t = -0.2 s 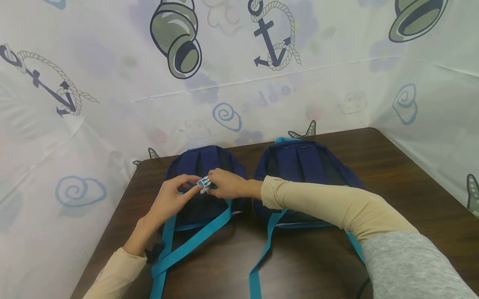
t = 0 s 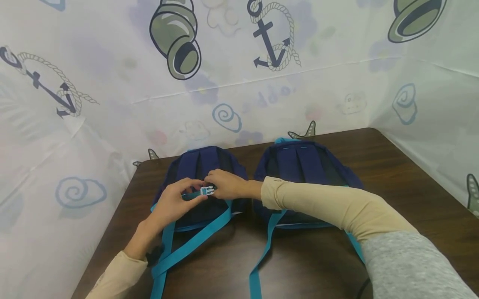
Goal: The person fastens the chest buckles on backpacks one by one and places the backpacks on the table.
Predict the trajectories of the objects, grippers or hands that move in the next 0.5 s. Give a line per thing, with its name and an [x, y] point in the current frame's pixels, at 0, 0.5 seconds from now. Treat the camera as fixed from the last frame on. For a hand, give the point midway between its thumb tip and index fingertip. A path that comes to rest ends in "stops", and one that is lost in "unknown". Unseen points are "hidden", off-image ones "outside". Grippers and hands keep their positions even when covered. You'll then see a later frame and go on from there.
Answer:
white pronged buckle half on teal chest strap: [207, 191] [192, 187]
left hand: [200, 192] [185, 189]

